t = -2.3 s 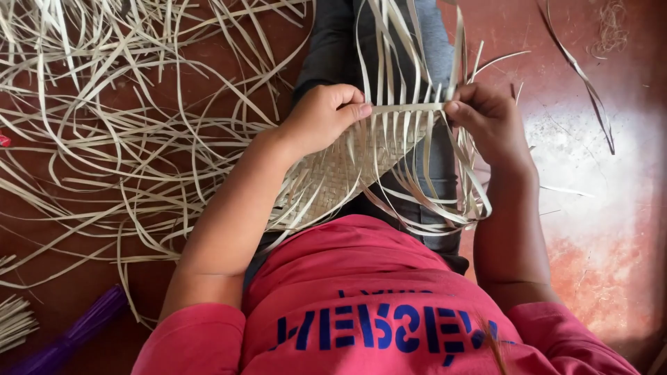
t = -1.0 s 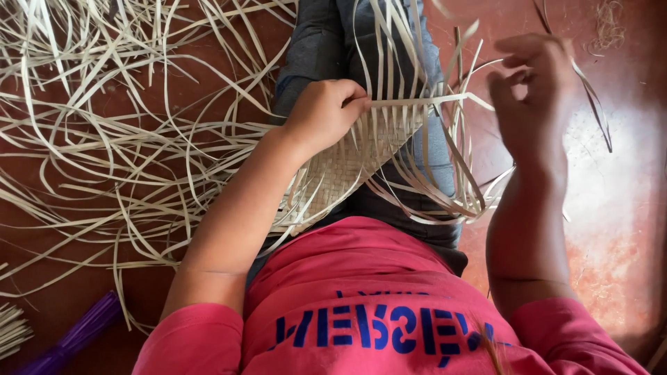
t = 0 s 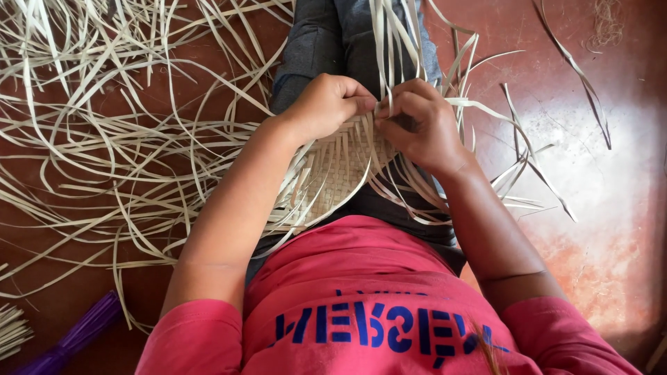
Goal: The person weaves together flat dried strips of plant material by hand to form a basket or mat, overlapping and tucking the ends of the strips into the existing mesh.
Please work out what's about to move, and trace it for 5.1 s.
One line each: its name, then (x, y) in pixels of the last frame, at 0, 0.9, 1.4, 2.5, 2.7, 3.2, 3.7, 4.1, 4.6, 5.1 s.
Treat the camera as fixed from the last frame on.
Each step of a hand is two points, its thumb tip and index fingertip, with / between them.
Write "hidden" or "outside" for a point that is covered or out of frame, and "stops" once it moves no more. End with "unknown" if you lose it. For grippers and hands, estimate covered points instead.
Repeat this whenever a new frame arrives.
partly woven straw mat: (342, 165) (346, 167) (358, 143) (344, 168) (350, 168) (348, 161) (348, 165) (348, 165) (346, 166) (354, 162)
left hand: (376, 108)/(375, 108) (374, 98)/(374, 116) (374, 97)/(375, 102) (381, 97)/(379, 104) (391, 97)/(388, 97) (383, 91)/(385, 99) (384, 94)/(384, 96) (384, 98)/(384, 107) (386, 98)/(383, 101) (390, 104)/(389, 108)
right hand: (378, 120)/(384, 116) (367, 40)/(372, 12) (329, 230)/(334, 230) (392, 133)/(402, 136) (405, 106)/(399, 109) (415, 127)/(408, 127) (397, 97)/(395, 89) (387, 132)/(398, 103) (400, 100)/(404, 101) (403, 73)/(404, 61)

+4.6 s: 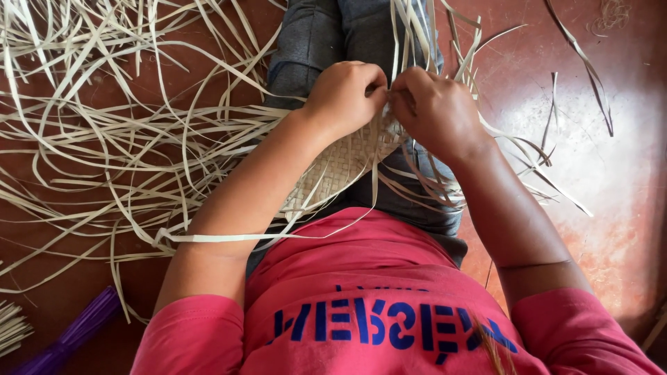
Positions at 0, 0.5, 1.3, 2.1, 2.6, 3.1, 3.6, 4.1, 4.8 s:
partly woven straw mat: (344, 160) (351, 156) (352, 152) (346, 152) (335, 142) (335, 148) (335, 149) (337, 146) (338, 144)
left hand: (384, 89)/(382, 93) (389, 95)/(387, 99) (383, 87)/(379, 94) (386, 86)/(383, 89) (370, 76)/(363, 78) (366, 73)/(364, 77) (366, 76)/(358, 80) stops
right hand: (399, 91)/(403, 92) (402, 63)/(403, 50) (396, 73)/(401, 76) (384, 113)/(398, 99) (371, 111)/(380, 105) (379, 75)/(399, 74) (385, 94)/(385, 78) (386, 108)/(388, 104) (377, 91)/(376, 90)

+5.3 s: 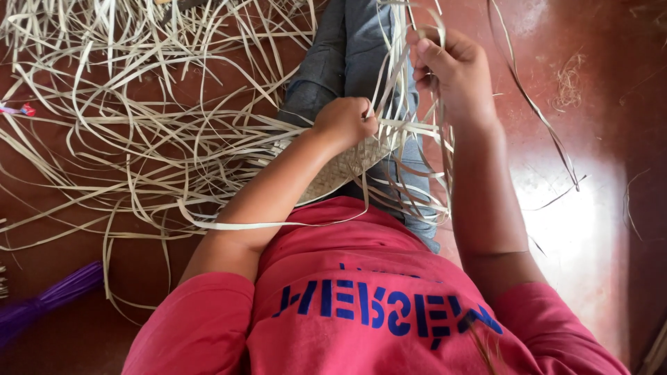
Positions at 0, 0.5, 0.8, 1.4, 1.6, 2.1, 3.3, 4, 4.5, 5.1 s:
partly woven straw mat: (344, 167) (343, 164) (345, 163) (338, 158) (340, 154) (341, 156) (343, 155) (345, 158) (345, 156) (342, 152)
left hand: (370, 118)/(358, 126) (374, 114)/(360, 126) (381, 117)/(371, 122) (377, 105)/(363, 114) (378, 107)/(366, 116) (382, 109)/(358, 108) (383, 107)/(358, 105) (382, 109)/(367, 118) (386, 112)/(382, 121) (381, 113)/(373, 112)
right hand: (421, 42)/(412, 41) (383, 121)/(387, 110) (388, 105)/(387, 100) (375, 136)/(386, 136) (374, 135)/(384, 132) (380, 142)/(395, 149) (388, 131)/(409, 142) (386, 99)/(411, 98) (399, 108)/(405, 123) (385, 126)/(400, 127)

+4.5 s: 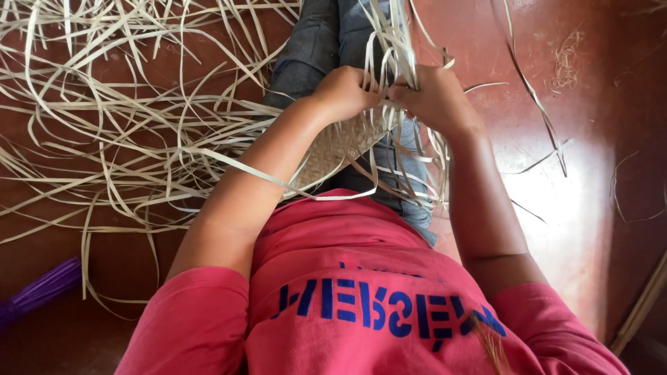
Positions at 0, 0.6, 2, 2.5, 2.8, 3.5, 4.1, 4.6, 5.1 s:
left hand: (382, 96)/(377, 106) (376, 96)/(367, 95) (375, 91)/(359, 97) (378, 107)/(374, 117) (380, 106)/(376, 109) (376, 96)/(371, 101) (383, 87)/(369, 96) (385, 90)/(369, 99) (383, 92)/(379, 104)
right hand: (396, 92)/(402, 108) (380, 110)/(396, 111) (391, 77)/(407, 72) (415, 32)/(437, 25) (396, 85)/(400, 85) (378, 122)/(388, 108) (395, 119)/(412, 120) (380, 128)/(389, 146) (397, 109)/(397, 116)

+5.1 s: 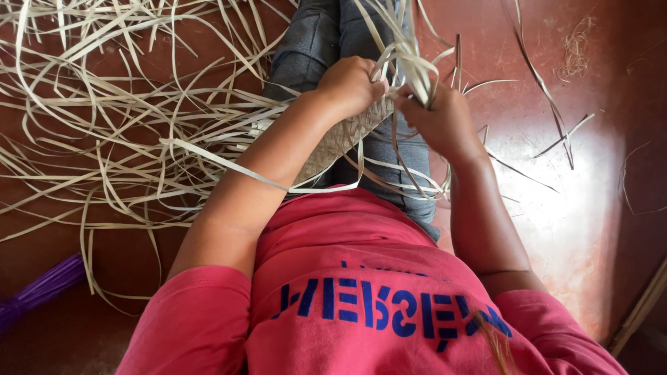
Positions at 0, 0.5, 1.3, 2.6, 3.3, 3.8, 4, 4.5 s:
left hand: (385, 83)/(382, 96) (389, 86)/(365, 95) (381, 93)/(371, 103) (382, 97)/(372, 99) (388, 94)/(378, 91) (387, 97)/(378, 98) (389, 101)/(380, 103) (392, 100)/(376, 107)
right hand: (400, 101)/(400, 108) (398, 65)/(401, 86) (388, 71)/(396, 72) (388, 128)/(394, 124) (405, 83)/(404, 108) (410, 90)/(420, 82) (405, 99)/(411, 98) (391, 89)/(405, 82)

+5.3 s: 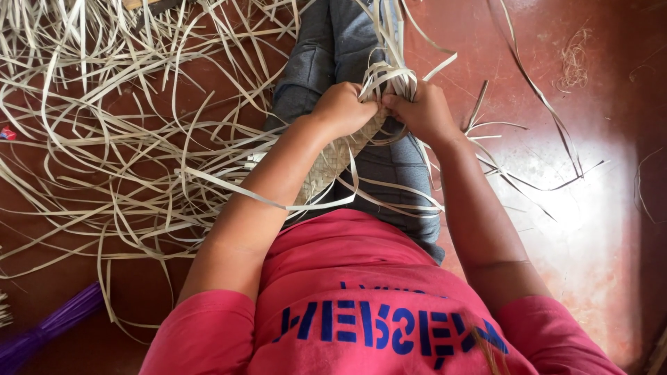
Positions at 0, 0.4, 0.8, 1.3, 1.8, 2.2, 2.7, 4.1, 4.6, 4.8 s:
partly woven straw mat: (336, 156) (333, 153) (331, 152) (331, 154) (331, 157) (330, 157) (332, 157) (323, 137) (324, 135) (321, 140)
left hand: (376, 106)/(370, 117) (384, 105)/(375, 113) (381, 108)/(367, 115) (380, 111)/(371, 118) (385, 113)/(369, 119) (383, 107)/(376, 117) (383, 102)/(376, 119) (373, 69)/(363, 75) (356, 15)/(359, 23) (353, 28)/(352, 21)
right hand: (386, 100)/(394, 104) (384, 104)/(394, 93) (392, 110)/(396, 110) (384, 112)/(388, 95) (385, 121)/(388, 111) (408, 110)/(421, 118) (388, 120)/(386, 99) (397, 62)/(400, 48) (423, 88)/(431, 90) (429, 112)/(408, 78)

